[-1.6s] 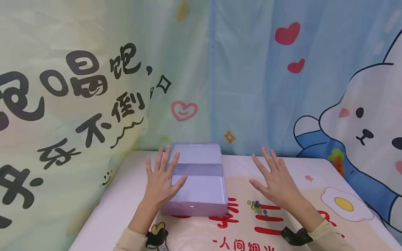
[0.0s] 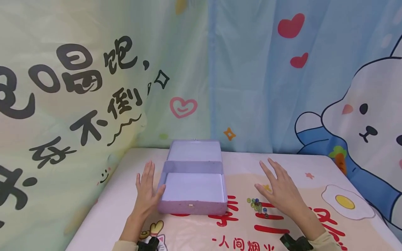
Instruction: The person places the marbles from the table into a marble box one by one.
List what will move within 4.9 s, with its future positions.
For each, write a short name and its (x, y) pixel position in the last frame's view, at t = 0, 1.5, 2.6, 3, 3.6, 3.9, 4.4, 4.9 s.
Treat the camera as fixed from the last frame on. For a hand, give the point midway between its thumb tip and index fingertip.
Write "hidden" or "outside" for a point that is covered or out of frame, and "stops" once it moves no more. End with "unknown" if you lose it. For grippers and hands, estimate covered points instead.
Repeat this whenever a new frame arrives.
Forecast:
left hand: (165, 173) (168, 181) (170, 182) stops
right hand: (261, 173) (264, 186) (260, 195) (259, 196) (258, 196) (256, 197) (256, 197) (257, 194)

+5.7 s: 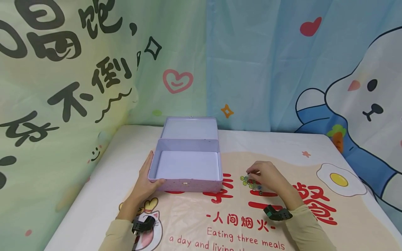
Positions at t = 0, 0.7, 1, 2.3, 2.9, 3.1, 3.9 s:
dark blue marble: (248, 174) (245, 173) (241, 172) (222, 161) (210, 155) (202, 155) (185, 148)
right hand: (251, 173) (247, 172) (245, 171) (228, 162) (218, 155) (212, 155) (196, 147)

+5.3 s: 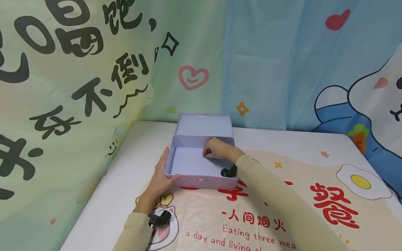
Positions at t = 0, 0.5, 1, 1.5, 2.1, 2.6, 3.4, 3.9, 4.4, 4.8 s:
dark blue marble: (205, 155) (212, 168) stops
right hand: (209, 155) (210, 152) (223, 147) (243, 156) (276, 172) (283, 190) (281, 191) (280, 191) (280, 190) (278, 188)

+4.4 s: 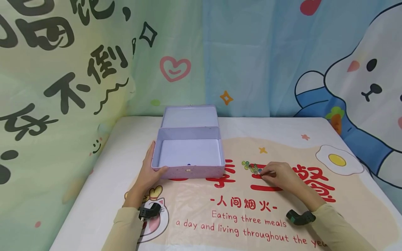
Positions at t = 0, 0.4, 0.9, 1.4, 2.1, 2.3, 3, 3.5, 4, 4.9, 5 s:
teal glass marble: (261, 175) (260, 172) (251, 167) (247, 163) (237, 162) (234, 162) (226, 156) (221, 151) (213, 146) (200, 145) (199, 145)
right hand: (264, 175) (262, 173) (256, 167) (249, 164) (239, 163) (237, 162) (230, 157) (224, 152) (217, 146) (205, 145) (204, 145)

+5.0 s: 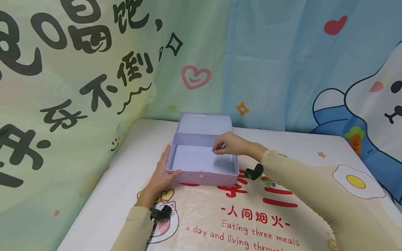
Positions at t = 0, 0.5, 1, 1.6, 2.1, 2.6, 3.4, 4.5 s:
teal glass marble: (214, 152) (207, 148) (205, 150) (207, 153) (207, 159) (209, 159) (203, 160) (203, 160)
right hand: (219, 152) (213, 149) (211, 151) (212, 153) (213, 160) (214, 161) (213, 154) (258, 166)

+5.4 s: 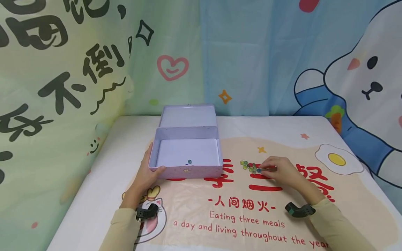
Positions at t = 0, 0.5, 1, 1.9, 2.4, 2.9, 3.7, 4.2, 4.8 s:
light blue glass marble: (259, 170) (258, 170) (258, 170) (258, 171) (257, 170) (249, 166) (240, 159) (229, 153) (212, 153)
right hand: (263, 170) (261, 169) (261, 170) (261, 170) (260, 169) (255, 167) (243, 160) (232, 155) (217, 155)

